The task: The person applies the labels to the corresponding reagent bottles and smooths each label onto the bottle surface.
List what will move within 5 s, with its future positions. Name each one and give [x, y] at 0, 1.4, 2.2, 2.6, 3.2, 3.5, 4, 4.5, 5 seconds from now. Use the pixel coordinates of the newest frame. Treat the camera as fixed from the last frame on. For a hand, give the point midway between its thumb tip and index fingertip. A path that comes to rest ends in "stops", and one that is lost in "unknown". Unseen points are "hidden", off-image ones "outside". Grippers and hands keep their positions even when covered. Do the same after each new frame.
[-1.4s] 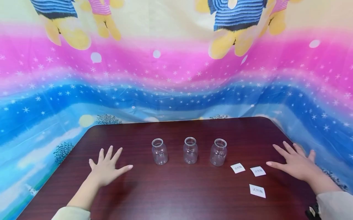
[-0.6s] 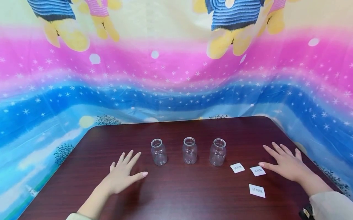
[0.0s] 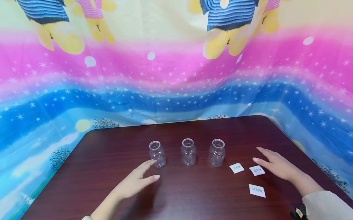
left hand: [159, 168] [205, 171] [222, 170] [228, 169] [231, 169] [234, 169] stops
right hand: [259, 154] [247, 156] [245, 161] [244, 163] [245, 164] [243, 166] stops

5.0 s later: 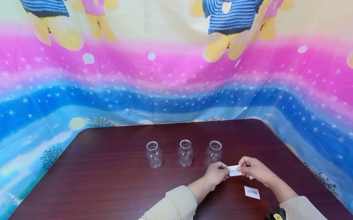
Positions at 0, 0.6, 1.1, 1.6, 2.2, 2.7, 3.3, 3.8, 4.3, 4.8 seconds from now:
white printed label: [235, 170] [229, 165] [223, 165] [219, 169] [215, 173] [213, 172] [210, 174] stops
left hand: [232, 172] [226, 165] [220, 166] [214, 169] [211, 172] [209, 172] stops
right hand: [240, 168] [232, 167] [226, 163] [221, 167] [219, 170] [216, 170] [213, 171] [209, 174] [208, 175] [211, 174]

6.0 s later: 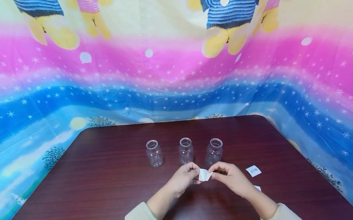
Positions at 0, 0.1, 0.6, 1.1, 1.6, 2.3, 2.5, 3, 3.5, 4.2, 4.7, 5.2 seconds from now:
white printed label: [208, 175] [208, 175] [208, 176] [211, 179] [212, 179] [212, 180] [212, 180] [211, 179] [209, 180] [209, 177] [211, 173] [215, 170]
blank white backing paper: [203, 175] [204, 176] [202, 177] [201, 177] [201, 180] [198, 192] [197, 192] [196, 195] stops
left hand: [202, 172] [203, 173] [201, 176] [199, 175] [198, 178] [197, 187] [196, 187] [199, 178] [207, 176] [208, 174] [208, 171] [212, 168]
right hand: [211, 174] [212, 173] [214, 174] [215, 175] [213, 175] [215, 176] [216, 177] [214, 175] [212, 176] [214, 173] [217, 172] [222, 170]

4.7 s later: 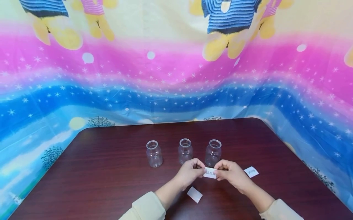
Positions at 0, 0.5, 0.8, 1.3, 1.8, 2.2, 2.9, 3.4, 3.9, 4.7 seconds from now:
white printed label: [210, 173] [214, 170] [215, 167] [215, 165] [215, 162] stops
left hand: [207, 171] [211, 168] [212, 166] [212, 165] [213, 163] stops
right hand: [216, 172] [221, 170] [223, 168] [222, 166] [223, 163] [222, 162] [222, 161] [222, 161] [224, 159] [222, 153]

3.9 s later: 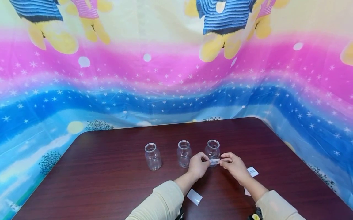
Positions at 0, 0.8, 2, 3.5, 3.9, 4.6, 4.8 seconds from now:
right hand: [223, 160] [221, 153] [218, 153] [218, 157] [218, 156] [221, 157] [223, 158]

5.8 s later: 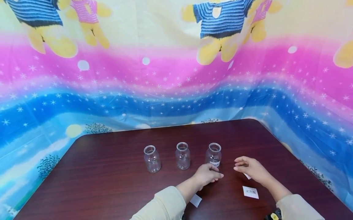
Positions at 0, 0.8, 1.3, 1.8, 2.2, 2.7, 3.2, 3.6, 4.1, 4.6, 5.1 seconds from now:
white printed label: [248, 176] [248, 176] [248, 176] [248, 173] [249, 174] [246, 170] [243, 171] [238, 169] [228, 167] [218, 167] [210, 171]
left hand: [224, 175] [239, 174] [244, 172] [246, 170] [247, 171] [245, 172] [241, 171] [236, 169] [226, 168] [213, 168] [205, 172]
right hand: [236, 165] [250, 164] [256, 166] [254, 170] [254, 171] [252, 169] [248, 168] [243, 166] [229, 166] [218, 166] [210, 170]

